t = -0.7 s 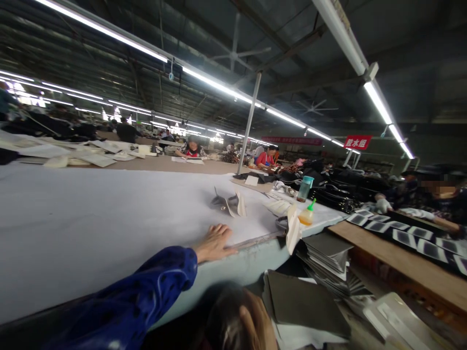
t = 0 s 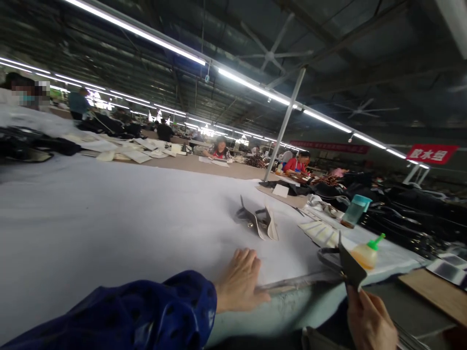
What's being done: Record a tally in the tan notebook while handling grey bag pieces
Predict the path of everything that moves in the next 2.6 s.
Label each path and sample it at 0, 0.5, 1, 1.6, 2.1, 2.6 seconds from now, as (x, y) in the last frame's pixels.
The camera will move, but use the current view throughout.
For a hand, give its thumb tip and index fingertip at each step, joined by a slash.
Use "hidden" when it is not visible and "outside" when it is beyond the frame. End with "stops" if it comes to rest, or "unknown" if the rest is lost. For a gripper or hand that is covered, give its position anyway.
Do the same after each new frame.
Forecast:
grey and cream bag piece with handle: (349, 265) (237, 214) (218, 227) stops
left hand: (271, 301)/(260, 273) (260, 280)/(267, 271) (267, 267)/(260, 276) (267, 259)/(268, 260) (268, 267)/(275, 270) (264, 261)/(271, 259)
right hand: (345, 282)/(349, 291) (249, 227)/(247, 225) (289, 281)/(288, 281) (290, 272)/(296, 263) (292, 269)/(296, 271) (290, 272)/(294, 261)

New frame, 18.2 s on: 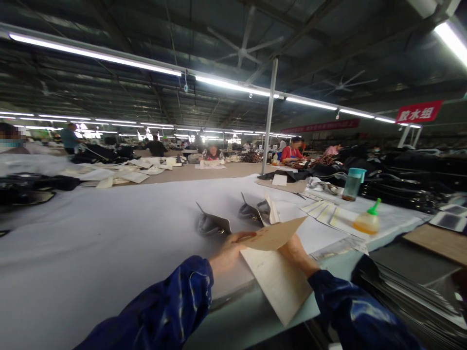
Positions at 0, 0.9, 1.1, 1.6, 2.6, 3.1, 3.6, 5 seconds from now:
tan notebook: (276, 261) (300, 320) (339, 339) outside (306, 264) (290, 243) hidden hidden
red pencil: hidden (338, 281) (392, 322) hidden hidden hidden hidden hidden
left hand: (254, 236)/(256, 235) (262, 256)/(263, 245) (266, 269)/(267, 257) (262, 277)/(266, 259) (263, 251)/(263, 241) (265, 253)/(264, 245) (276, 290)/(278, 276) (232, 236)/(228, 227)
right hand: (270, 228)/(270, 224) (317, 296)/(303, 285) (360, 329)/(339, 314) outside (327, 257)/(318, 257) (300, 234)/(298, 236) (315, 252)/(310, 252) unknown

